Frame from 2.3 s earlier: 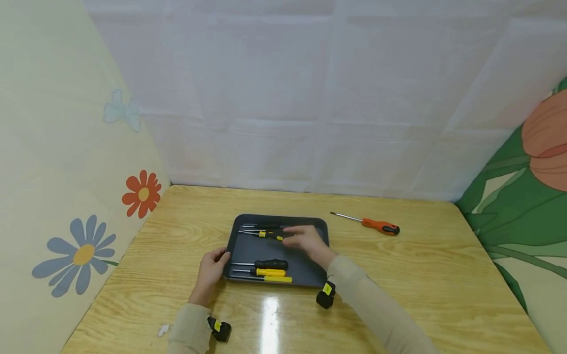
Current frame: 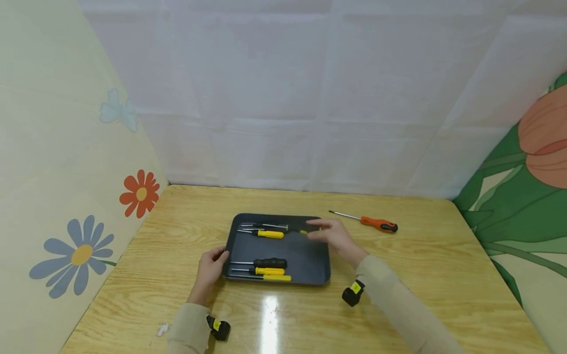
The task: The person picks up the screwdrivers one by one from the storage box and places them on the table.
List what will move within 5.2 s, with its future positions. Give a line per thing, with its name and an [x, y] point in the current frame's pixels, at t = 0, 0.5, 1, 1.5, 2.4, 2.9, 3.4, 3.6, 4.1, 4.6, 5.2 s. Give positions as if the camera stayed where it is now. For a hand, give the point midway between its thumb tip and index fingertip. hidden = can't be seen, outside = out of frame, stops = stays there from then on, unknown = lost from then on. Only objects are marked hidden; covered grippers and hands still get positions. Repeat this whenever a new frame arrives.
black screwdriver with yellow markings: [291, 228] [297, 227] [306, 226] [318, 225] [338, 225] [349, 227] [357, 230] [360, 231] stops
right hand: [310, 230] [317, 230] [327, 229] [337, 227] [359, 227] [370, 230] [379, 233] stops

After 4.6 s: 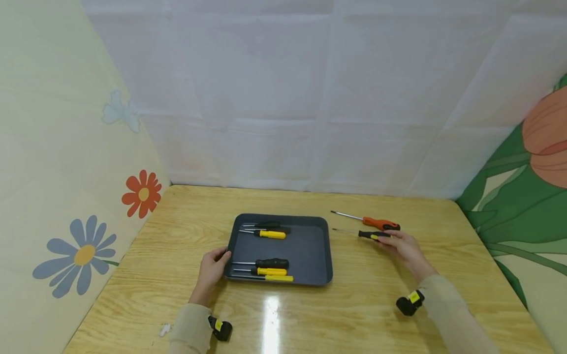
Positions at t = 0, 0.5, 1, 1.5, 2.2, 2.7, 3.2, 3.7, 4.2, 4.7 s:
right hand: [385, 235] [386, 235] [387, 237] [393, 238] [396, 236] [399, 235] [396, 233] [389, 232] [381, 230] [369, 226]

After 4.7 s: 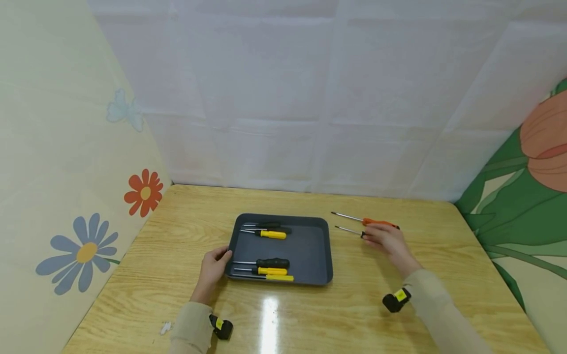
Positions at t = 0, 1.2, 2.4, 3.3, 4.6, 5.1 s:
right hand: [369, 227] [348, 228] [330, 232] [317, 241] [302, 249] [298, 255]

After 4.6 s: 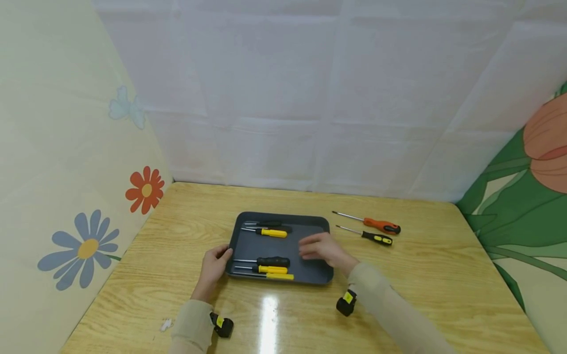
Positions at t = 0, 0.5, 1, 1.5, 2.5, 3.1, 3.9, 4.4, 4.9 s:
right hand: [303, 248] [299, 254] [294, 258] [291, 259] [290, 258] [286, 263] [277, 259] [273, 258] [273, 257]

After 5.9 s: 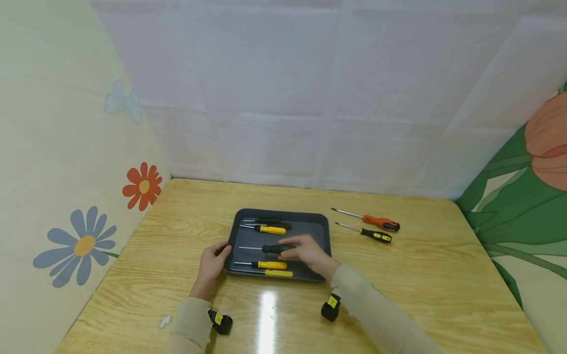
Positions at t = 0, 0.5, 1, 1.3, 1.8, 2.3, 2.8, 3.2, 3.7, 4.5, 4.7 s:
screwdriver with thick black handle: [267, 249] [269, 247] [274, 244] [279, 243] [287, 242] [295, 242] [302, 241] [309, 242] [318, 241] [333, 239] [335, 240]
right hand: [282, 251] [284, 250] [292, 248] [297, 246] [305, 244] [313, 244] [321, 244] [328, 245] [336, 243] [351, 243] [356, 244]

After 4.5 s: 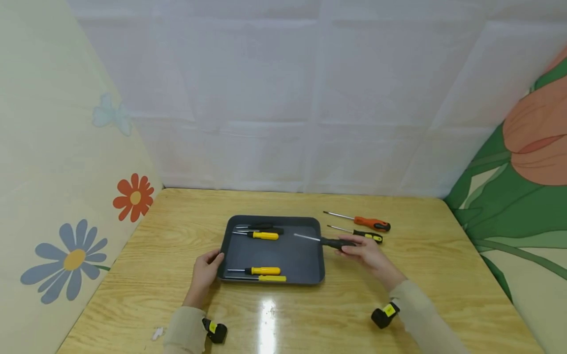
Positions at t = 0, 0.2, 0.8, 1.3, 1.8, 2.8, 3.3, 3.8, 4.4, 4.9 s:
screwdriver with thick black handle: [324, 241] [327, 242] [337, 240] [345, 240] [351, 243] stops
right hand: [343, 244] [348, 244] [358, 243] [367, 244] [373, 246] [370, 244] [371, 245] [373, 248] [374, 249] [379, 251]

